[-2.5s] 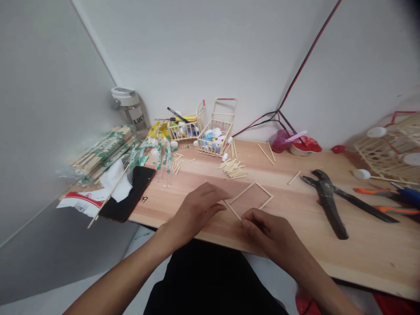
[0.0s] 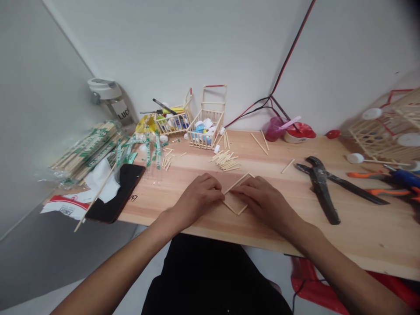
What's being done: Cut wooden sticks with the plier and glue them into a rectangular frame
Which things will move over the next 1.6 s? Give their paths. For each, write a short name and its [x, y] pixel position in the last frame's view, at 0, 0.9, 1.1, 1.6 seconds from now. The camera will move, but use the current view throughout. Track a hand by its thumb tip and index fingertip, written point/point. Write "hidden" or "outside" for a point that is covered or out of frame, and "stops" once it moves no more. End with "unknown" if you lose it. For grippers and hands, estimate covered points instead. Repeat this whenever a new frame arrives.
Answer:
left hand: [223, 196]/[225, 201] [222, 196]/[224, 194] stops

